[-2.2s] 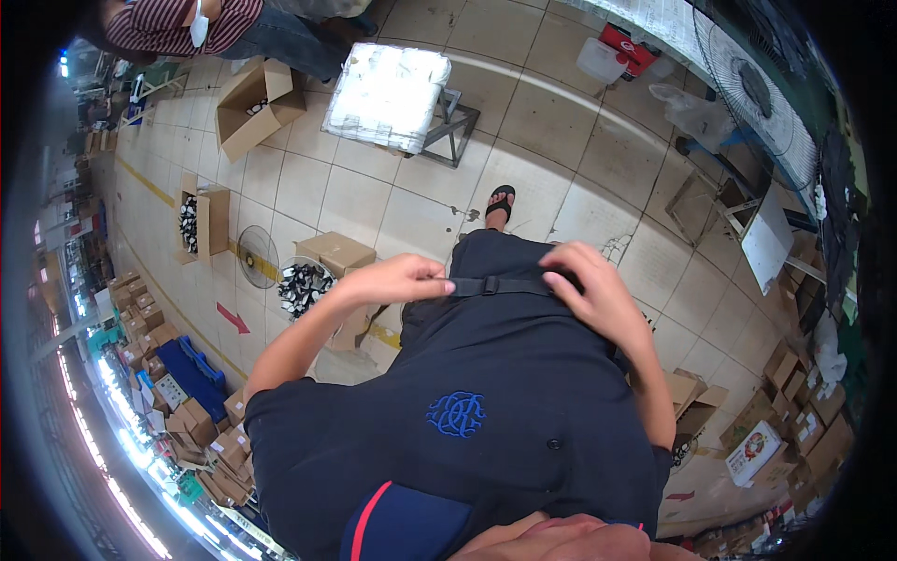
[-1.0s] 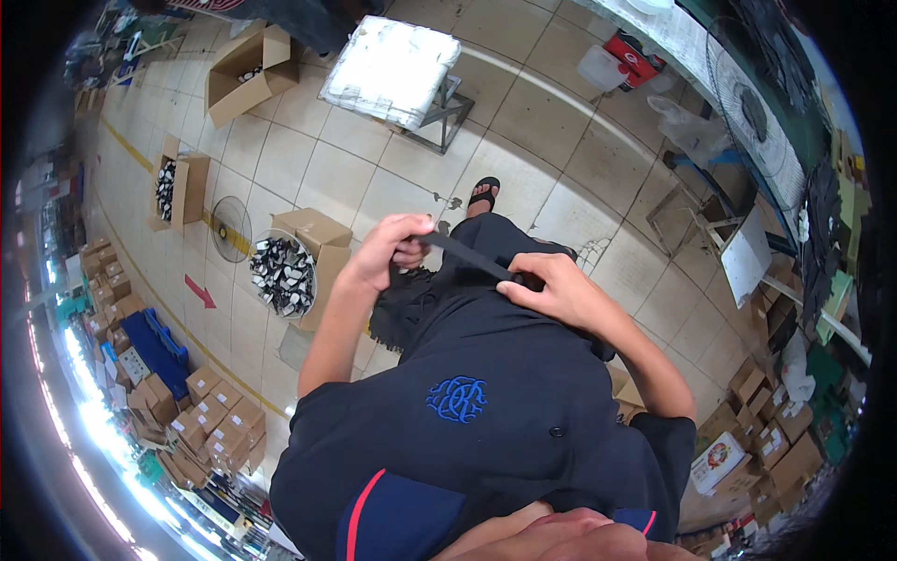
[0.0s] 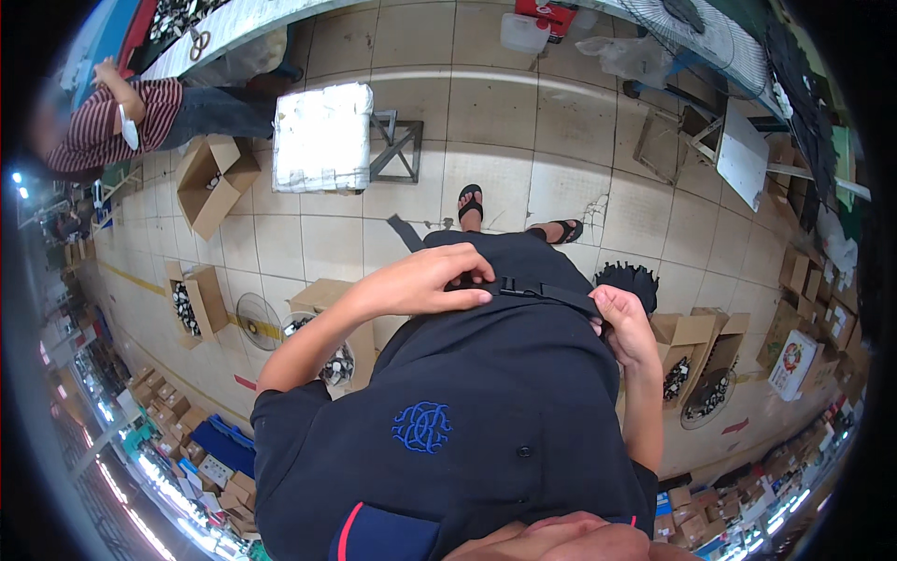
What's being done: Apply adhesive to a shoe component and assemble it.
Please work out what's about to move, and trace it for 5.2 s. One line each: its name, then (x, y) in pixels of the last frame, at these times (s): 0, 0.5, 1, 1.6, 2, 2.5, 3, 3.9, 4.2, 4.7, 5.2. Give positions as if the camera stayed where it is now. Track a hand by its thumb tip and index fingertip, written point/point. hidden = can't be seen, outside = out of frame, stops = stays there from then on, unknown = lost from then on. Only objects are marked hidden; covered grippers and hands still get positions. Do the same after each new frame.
left hand: (483, 303)/(483, 280) (560, 297)/(563, 282) (579, 351)/(579, 335) (573, 357)/(582, 344) (570, 379)/(581, 367) (579, 389)/(593, 372) (574, 384)/(584, 367) (516, 294)/(524, 278) (475, 307)/(479, 286) (443, 320)/(447, 298) (459, 317)/(460, 302)
right hand: (597, 294)/(588, 309) (585, 335)/(590, 322) (606, 348)/(602, 342) (586, 377)/(588, 379) (606, 382)/(591, 410) (613, 397)/(589, 417) (597, 409)/(577, 424) (614, 357)/(613, 357) (567, 330)/(573, 324) (560, 314)/(556, 307) (573, 292)/(580, 288)

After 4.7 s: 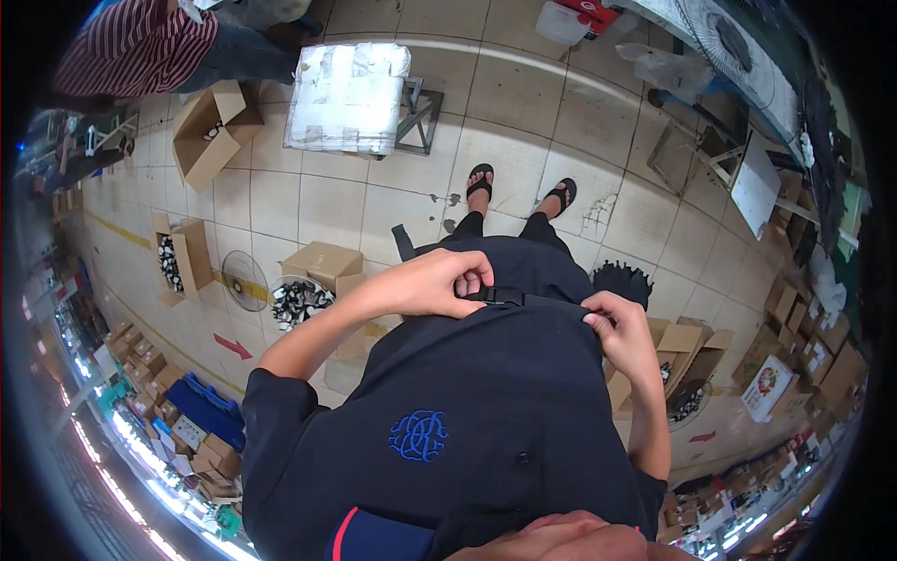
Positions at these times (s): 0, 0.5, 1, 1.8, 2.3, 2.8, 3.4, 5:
left hand: (482, 310)/(484, 287) (500, 309)/(498, 292) (493, 348)/(491, 336) (454, 233)/(461, 237) (469, 371)/(477, 369) (448, 290)/(451, 270) (427, 233)/(427, 213) (336, 17)/(344, 15)
right hand: (590, 316)/(587, 308) (608, 297)/(614, 294) (596, 287)/(581, 277) (641, 239)/(630, 237) (626, 392)/(619, 383) (581, 278)/(570, 260) (497, 222)/(495, 210) outside

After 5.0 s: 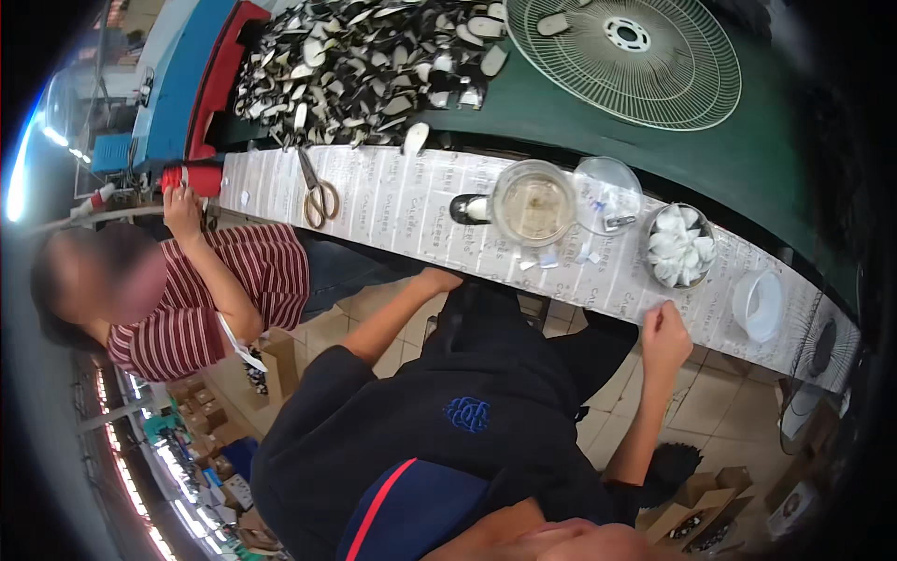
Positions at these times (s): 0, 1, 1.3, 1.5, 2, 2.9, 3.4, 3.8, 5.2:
black and white shoe heel: (469, 209) (438, 210) (353, 310) (355, 333) (419, 346) (470, 229) (485, 215) (450, 221) (471, 198)
left hand: (469, 271)/(475, 260) (426, 215)/(451, 193) (319, 307)/(397, 281) (320, 329)/(410, 321) (378, 339)/(462, 344) (473, 235)/(462, 219) (465, 227)/(454, 205) (442, 224)/(443, 214) (467, 202)/(472, 190)
right hand: (656, 306)/(660, 322) (588, 328)/(593, 334) (592, 321)/(598, 326) (596, 321)/(599, 325) (586, 329)/(579, 332) (349, 478)/(343, 465) (603, 368)/(595, 374) unknown

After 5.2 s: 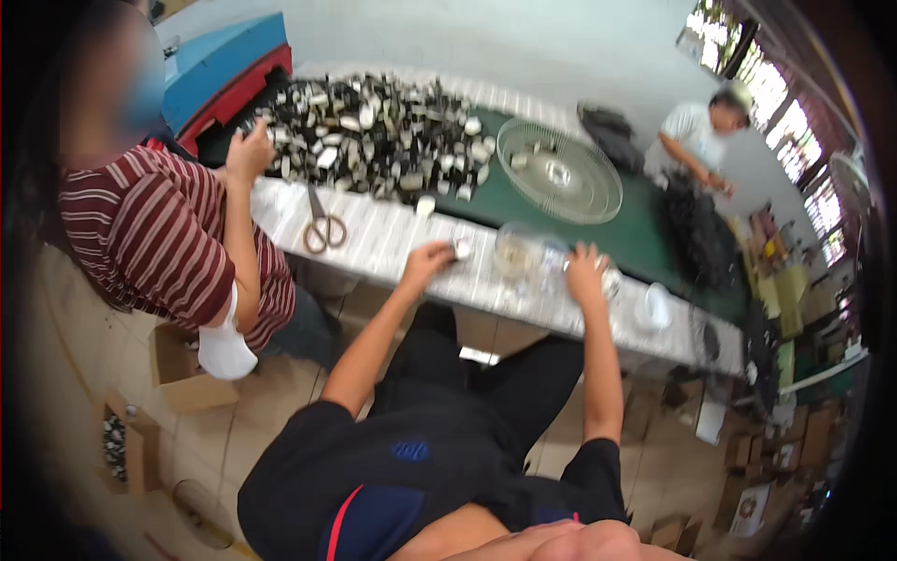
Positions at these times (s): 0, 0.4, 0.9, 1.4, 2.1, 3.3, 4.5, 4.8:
black and white shoe heel: (455, 251) (452, 255) (442, 257) (445, 263) (448, 259) (521, 288) (518, 298) (544, 299)
metal clip with white applicator pad: hidden (552, 270) (560, 267) (563, 416) (535, 313) (534, 290) (617, 324) (629, 322)
left hand: (452, 253)/(453, 248) (451, 263)/(452, 245) (443, 263)/(442, 247) (444, 271)/(444, 255) (446, 267)/(443, 256) (508, 296)/(509, 279) (512, 295)/(531, 293) (527, 300)/(526, 292)
right hand: (571, 267)/(572, 261) (560, 271)/(562, 263) (564, 275)/(568, 269) (559, 427)/(564, 426) (549, 312)/(545, 311) (543, 303)/(553, 287) (638, 328)/(624, 320) (650, 327)/(636, 320)

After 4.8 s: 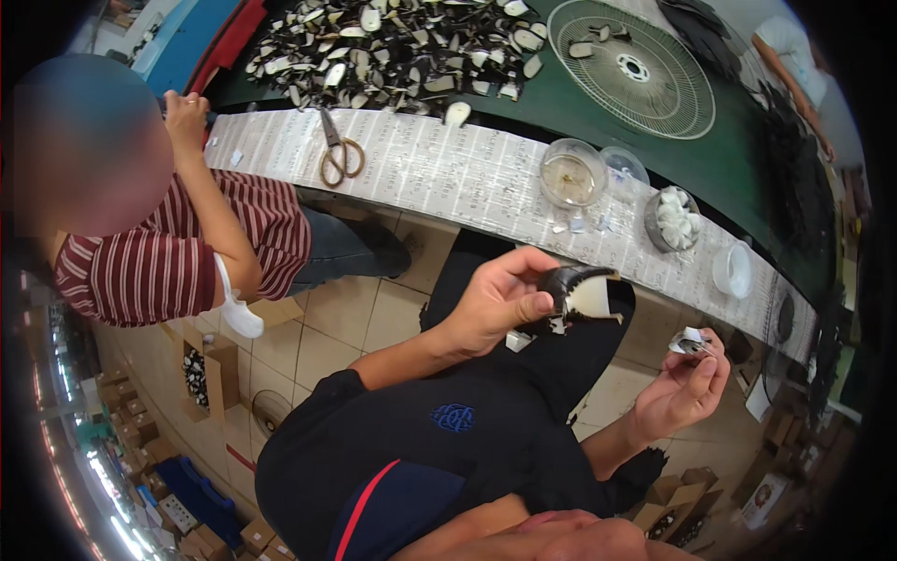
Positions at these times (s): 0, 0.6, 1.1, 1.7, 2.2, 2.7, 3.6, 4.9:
black and white shoe heel: (577, 295) (582, 312) (580, 314) (575, 314) (578, 309) (582, 311) (576, 308) (573, 295)
metal clip with white applicator pad: (690, 344) (609, 321) (619, 306) (657, 334) (619, 319) (617, 309) (648, 301) (601, 314)
left hand: (546, 301)/(559, 272) (567, 334)/(570, 300) (566, 339)/(567, 305) (553, 306)/(559, 298) (560, 316)/(560, 295) (566, 332)/(565, 300) (563, 320)/(562, 296) (557, 292)/(556, 288)
right hand: (713, 362)/(702, 339) (615, 337)/(632, 324) (625, 318)/(640, 313) (680, 341)/(684, 338) (632, 324)/(645, 322) (624, 316)/(638, 312) (658, 309)/(668, 308) (605, 332)/(620, 333)

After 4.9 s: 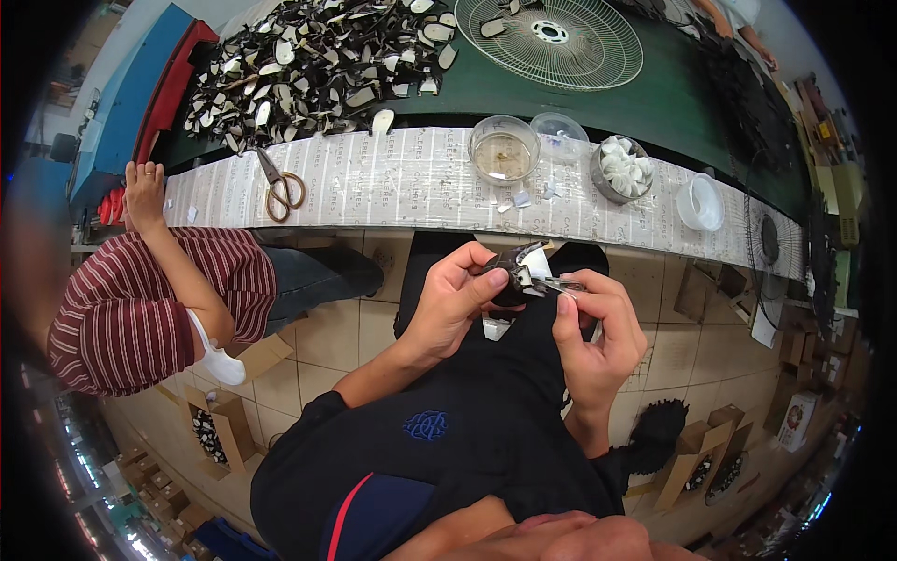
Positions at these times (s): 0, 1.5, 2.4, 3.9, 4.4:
black and white shoe heel: (517, 271) (513, 265) (523, 255) (447, 183) (444, 179)
metal clip with white applicator pad: (548, 283) (561, 276) (622, 263) (509, 153) (536, 131)
left hand: (498, 272)/(500, 268) (492, 260)/(498, 266) (501, 257)/(502, 254) (452, 184)/(441, 173) (452, 182)/(443, 171)
right hand: (557, 301)/(572, 297) (569, 291)/(587, 288) (637, 281)/(646, 281) (513, 147)/(519, 146) (539, 133)/(545, 133)

